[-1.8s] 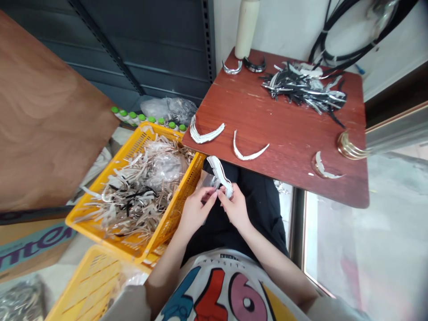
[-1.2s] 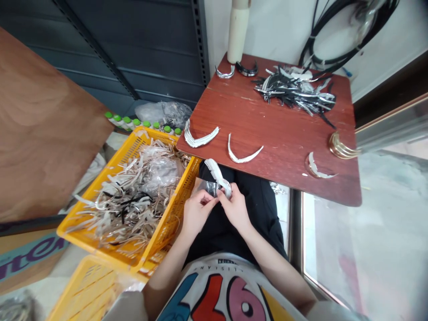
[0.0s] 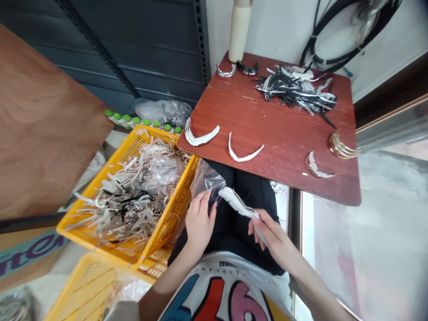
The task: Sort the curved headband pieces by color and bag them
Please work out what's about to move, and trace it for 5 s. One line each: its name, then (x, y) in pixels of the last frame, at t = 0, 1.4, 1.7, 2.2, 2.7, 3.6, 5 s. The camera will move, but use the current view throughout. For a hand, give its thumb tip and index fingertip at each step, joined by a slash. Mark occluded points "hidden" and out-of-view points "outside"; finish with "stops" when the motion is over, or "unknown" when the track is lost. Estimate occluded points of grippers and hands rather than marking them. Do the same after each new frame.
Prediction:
clear plastic zip bag: (207, 182) (209, 195) (212, 195) (208, 198) (210, 203) (198, 186) (204, 153)
bunch of silver curved headband pieces: (237, 203) (218, 204) (214, 197) (212, 195) (216, 201) (201, 195) (215, 154)
left hand: (214, 205)/(212, 191) (222, 226)/(230, 195) (227, 228)/(235, 195) (207, 202)/(216, 197) (220, 201)/(225, 188) (178, 163)/(182, 160) (143, 122)/(155, 132)
right hand: (255, 217)/(247, 226) (230, 211)/(227, 195) (228, 221)/(222, 205) (221, 213)/(224, 204) (213, 219)/(211, 219) (224, 172)/(224, 162) (265, 132)/(261, 138)

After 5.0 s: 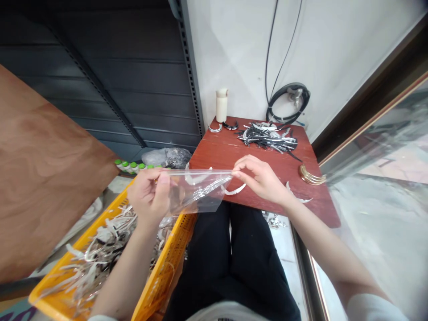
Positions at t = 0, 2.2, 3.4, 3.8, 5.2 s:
left hand: (164, 175)/(169, 180) (103, 270)/(106, 264) unknown
right hand: (235, 174)/(235, 177) (217, 229)/(216, 231) (190, 255)/(190, 255) (214, 193)/(213, 195) (193, 177)/(194, 179)

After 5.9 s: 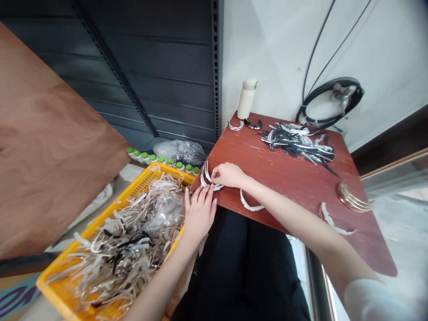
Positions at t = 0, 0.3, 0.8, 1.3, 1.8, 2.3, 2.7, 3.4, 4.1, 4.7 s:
silver curved headband piece: hidden hidden hidden hidden hidden hidden hidden hidden (276, 178) (253, 192)
left hand: (216, 200)/(214, 185) (217, 200)/(214, 183) (219, 198)/(215, 182) (247, 207)/(252, 192) (256, 209)/(260, 200) (253, 208)/(257, 203) (251, 207)/(255, 203) (250, 207)/(254, 202) (251, 209)/(256, 205) (252, 209)/(258, 205)
right hand: (214, 180)/(213, 181) (212, 178)/(211, 181) (265, 159)/(261, 159) (308, 147)/(303, 146) (266, 142)/(263, 142) (322, 135)/(317, 136) (314, 133)/(312, 133) (325, 124)/(319, 125) (281, 166)/(284, 172) (256, 200)/(260, 196)

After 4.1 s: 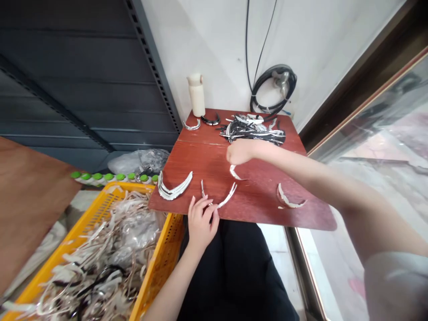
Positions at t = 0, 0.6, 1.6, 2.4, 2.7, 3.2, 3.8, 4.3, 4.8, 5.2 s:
silver curved headband piece: (234, 173) (216, 192) (213, 202) (218, 205) stops
right hand: (236, 161)/(239, 165) (218, 200)/(222, 194) (222, 201)/(223, 204) (223, 195)/(225, 196) (252, 128)/(250, 130) (262, 117)/(261, 121) (268, 124)/(263, 125) (264, 129)/(262, 128) (264, 131)/(263, 129) (268, 124)/(266, 121)

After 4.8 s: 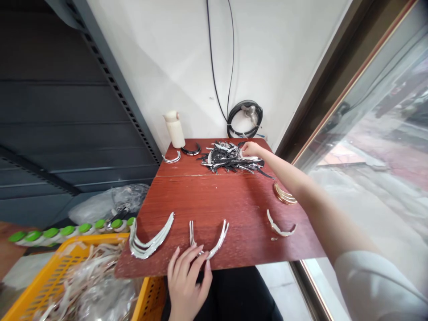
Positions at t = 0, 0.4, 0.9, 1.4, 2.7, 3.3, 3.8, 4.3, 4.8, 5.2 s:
silver curved headband piece: (243, 156) (243, 156) (243, 165) (245, 168) (203, 217) (204, 249) (206, 247) (206, 245) (207, 246) (210, 247)
left hand: (204, 261)/(209, 255) (204, 261)/(209, 255) (204, 262)/(208, 255) (204, 262)/(208, 255) (204, 267)/(206, 261) (206, 270)/(211, 264) (209, 268)/(213, 262) (211, 265)/(213, 263) (211, 259)/(212, 250) (209, 259)/(214, 247)
right hand: (244, 156)/(243, 154) (246, 151)/(244, 147) (239, 162)/(241, 162) (245, 164)/(243, 161) (207, 222)/(206, 221) (209, 256)/(211, 252) (209, 242)/(211, 245) (210, 245)/(214, 243) (215, 241)/(216, 241) (247, 155)/(246, 156)

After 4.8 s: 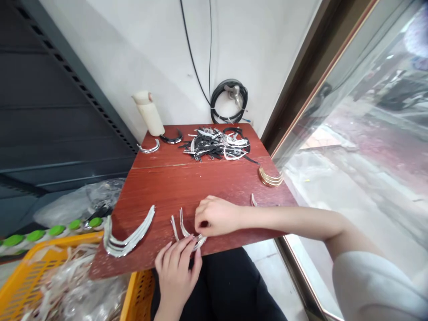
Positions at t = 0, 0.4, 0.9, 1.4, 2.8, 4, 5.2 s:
silver curved headband piece: (231, 158) (229, 157) (205, 166) (191, 230) (195, 227) (194, 231) (197, 232)
left hand: (195, 248)/(196, 240) (194, 248)/(198, 236) (195, 248)/(200, 236) (195, 251)/(199, 238) (197, 254)/(199, 240) (195, 257)/(198, 251) (190, 263)/(192, 252)
right hand: (198, 230)/(200, 230) (231, 141)/(231, 142) (212, 165)/(212, 169) (199, 229)/(204, 228) (203, 225)/(203, 225) (199, 229)/(198, 230) (211, 257)/(202, 254)

